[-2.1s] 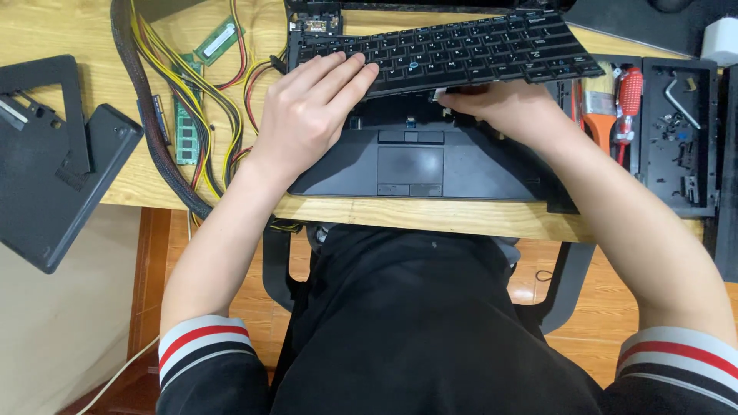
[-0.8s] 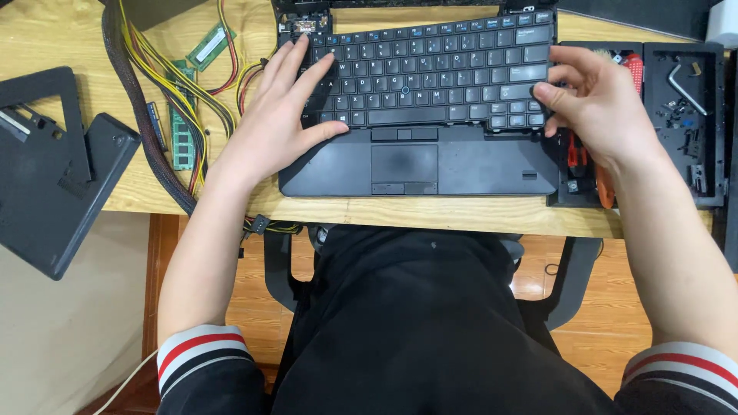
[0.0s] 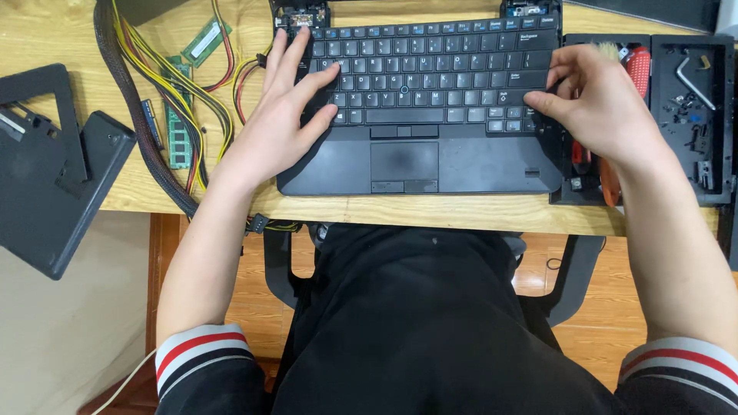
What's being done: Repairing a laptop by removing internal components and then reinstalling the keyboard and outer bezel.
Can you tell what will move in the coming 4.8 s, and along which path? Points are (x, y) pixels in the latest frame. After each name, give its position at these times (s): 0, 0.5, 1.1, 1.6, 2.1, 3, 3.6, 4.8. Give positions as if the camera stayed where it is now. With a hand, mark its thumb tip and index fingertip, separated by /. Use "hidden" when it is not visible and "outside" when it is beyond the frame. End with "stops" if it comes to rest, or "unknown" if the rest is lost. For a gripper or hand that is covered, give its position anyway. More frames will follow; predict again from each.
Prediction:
black laptop keyboard: (429, 75) (426, 77) (426, 75) (432, 71) (417, 78) (411, 93) (404, 93) (412, 83)
left hand: (335, 113)/(340, 71) (343, 113)/(351, 85) (289, 63)/(302, 18) (351, 156)/(342, 99) (356, 117)/(343, 93) (443, 114)/(448, 66) (451, 124)/(462, 70) (377, 97)/(366, 45)
right hand: (529, 99)/(547, 59) (528, 105)/(544, 82) (531, 101)/(553, 78) (540, 97)/(558, 78) (523, 103)/(534, 75) (513, 117)/(522, 78) (504, 110)/(516, 67) (462, 98)/(469, 64)

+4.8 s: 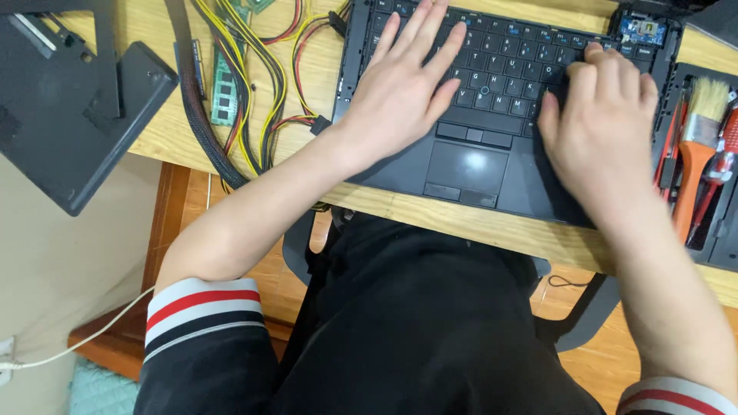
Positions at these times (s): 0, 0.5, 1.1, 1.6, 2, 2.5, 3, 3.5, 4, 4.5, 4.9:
left hand: (455, 85)/(459, 25) (437, 84)/(452, 33) (397, 91)/(430, 60) (376, 91)/(399, 55) (378, 89)/(393, 56) (396, 84)/(408, 45) (396, 77)/(408, 34) (393, 79)/(397, 19) (453, 61)/(466, 20) (484, 15)/(471, 15) (482, 23)/(473, 19)
right hand: (548, 108)/(567, 72) (547, 110)/(555, 56) (542, 120)/(541, 66) (543, 134)/(541, 71) (547, 130)/(570, 70) (569, 135)/(597, 86) (588, 134)/(602, 88) (599, 125)/(625, 72) (542, 89)/(563, 41) (536, 34)/(537, 28) (529, 37)/(533, 36)

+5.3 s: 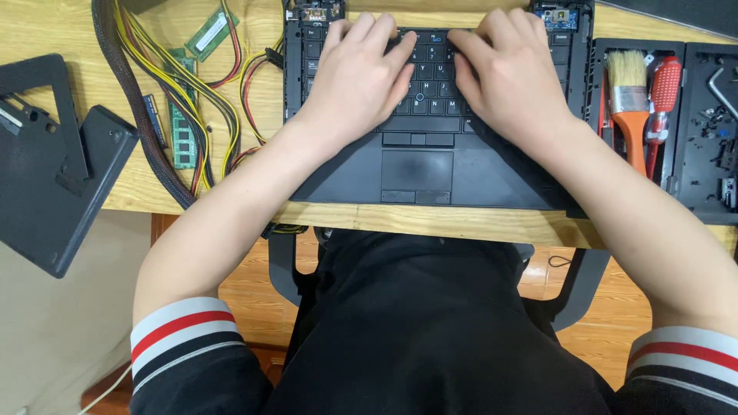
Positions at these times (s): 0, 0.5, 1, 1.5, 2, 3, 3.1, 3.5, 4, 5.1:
black laptop keyboard: (436, 83) (440, 83) (439, 82) (438, 80) (437, 80) (438, 81) (435, 81) (441, 81) (440, 78) (425, 66)
silver hex key: (722, 93) (722, 93) (722, 93) (722, 93) (722, 93) (722, 93) (722, 93) (722, 93) (722, 93) (727, 64)
left hand: (407, 70)/(410, 37) (410, 87)/(403, 38) (406, 92)/(405, 39) (405, 86)/(408, 39) (396, 82)/(404, 36) (399, 97)/(403, 41) (400, 103)/(401, 42) (406, 107)/(405, 42) (405, 108)/(408, 39) (424, 107)/(452, 67)
right hand: (465, 59)/(462, 43) (465, 82)/(467, 48) (460, 94)/(465, 45) (461, 87)/(467, 42) (464, 90)/(469, 44) (474, 95)/(472, 44) (477, 107)/(474, 51) (488, 119)/(477, 59) (514, 115)/(485, 65) outside

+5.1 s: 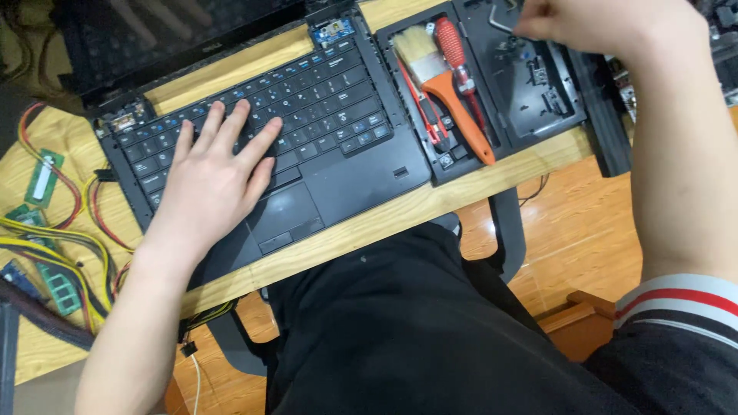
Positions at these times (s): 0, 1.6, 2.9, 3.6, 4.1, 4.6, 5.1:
silver hex key: (503, 24) outside (512, 75) (448, 136) (394, 189) (436, 120) hidden
left hand: (269, 164)/(276, 122) (278, 181)/(283, 155) (279, 184)/(286, 158) (338, 225)/(336, 199) (367, 230)/(357, 208) (349, 224)/(340, 221) (339, 219)/(327, 213)
right hand: (519, 23)/(529, 11) (527, 21)/(534, 13) (521, 87)/(523, 77) (468, 153)/(467, 147) (391, 203)/(384, 204) (439, 138)/(438, 117) (481, 66)/(492, 48)

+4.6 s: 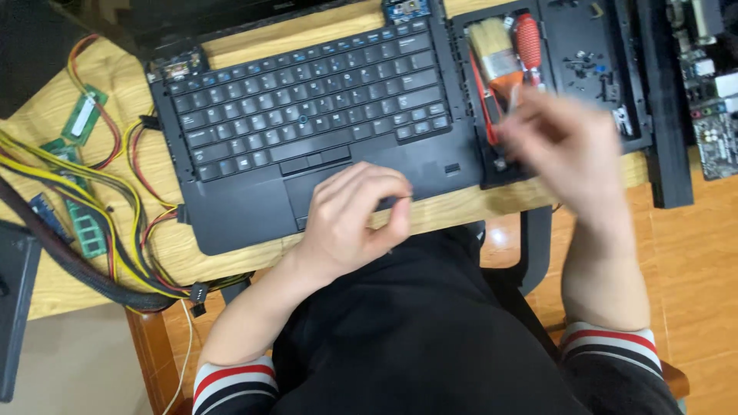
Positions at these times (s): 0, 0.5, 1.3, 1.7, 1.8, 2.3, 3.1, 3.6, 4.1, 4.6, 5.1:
silver hex key: (511, 104) hidden hidden (623, 71) stops
red screwdriver handle: (529, 48) (529, 48) (660, 32) (547, 119) (608, 101) (478, 120) (447, 134) (513, 126) (465, 146) (452, 140) (454, 145)
red double-ended screwdriver shaft: (547, 112) (547, 112) (526, 110) (452, 160) (459, 150) (438, 166) (429, 164) (321, 119) (323, 126) (344, 140) (350, 143)
left hand: (407, 198)/(401, 193) (393, 192)/(384, 184) (422, 170)/(420, 154) (432, 178)/(439, 166) (421, 182)/(428, 172) (417, 187)/(419, 179) (427, 190)/(433, 180) (321, 136)/(337, 123) (310, 140)/(321, 125) (343, 158)/(353, 147) (345, 162)/(355, 153)
right hand: (509, 124)/(512, 101) (566, 53)/(582, 35) (678, 42)/(640, 50) (552, 129)/(558, 106) (600, 113)/(598, 101) (469, 148)/(480, 108) (443, 162)/(450, 123) (494, 150)/(512, 121) (459, 160)/(488, 133) (455, 153)/(468, 123) (459, 163)/(471, 129)

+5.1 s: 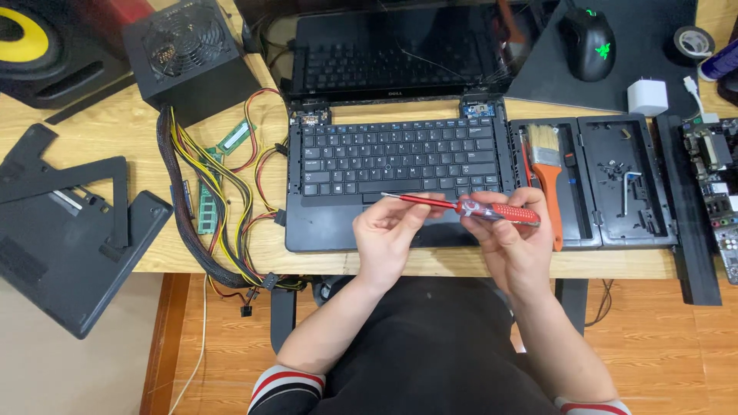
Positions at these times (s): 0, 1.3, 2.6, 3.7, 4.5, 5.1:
red screwdriver handle: (499, 212) (492, 225) (576, 227) (609, 209) (581, 86) (560, 81)
red double-ended screwdriver shaft: (422, 201) (426, 225) (481, 226) (515, 223) (509, 108) (501, 106)
left hand: (420, 207)/(428, 203) (438, 228)/(438, 221) (441, 231)/(436, 218) (448, 241)/(448, 187) (468, 169)/(468, 136) (468, 169)/(469, 136)
right hand: (503, 220)/(512, 203) (503, 230)/(485, 218) (584, 235)/(567, 224) (583, 210)/(568, 211) (551, 90)/(552, 93) (530, 86)/(532, 90)

